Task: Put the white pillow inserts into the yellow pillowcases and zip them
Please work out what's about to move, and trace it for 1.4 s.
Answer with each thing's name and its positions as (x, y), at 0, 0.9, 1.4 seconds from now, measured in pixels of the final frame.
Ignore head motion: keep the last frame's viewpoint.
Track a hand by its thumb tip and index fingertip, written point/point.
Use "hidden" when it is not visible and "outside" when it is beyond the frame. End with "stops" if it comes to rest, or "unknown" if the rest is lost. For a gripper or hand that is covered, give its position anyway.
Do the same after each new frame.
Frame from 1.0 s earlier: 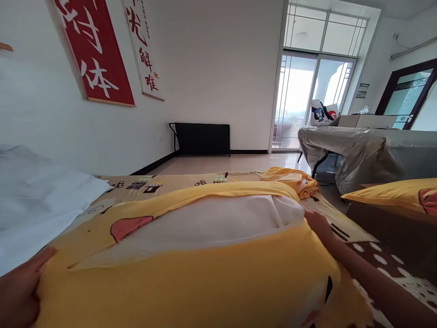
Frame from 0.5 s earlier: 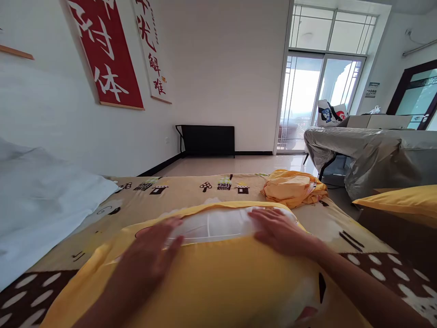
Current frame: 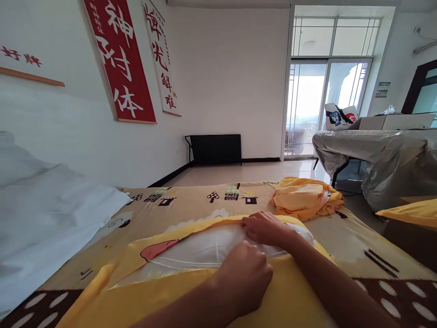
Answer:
yellow pillowcase: (201, 281) (218, 227) (231, 226)
white pillow insert: (205, 249) (222, 255) (238, 251)
left hand: (258, 282)/(255, 284) (301, 268)/(295, 239) (307, 252)/(294, 260)
right hand: (249, 232)/(246, 230) (291, 211)/(284, 210) (313, 218)/(299, 207)

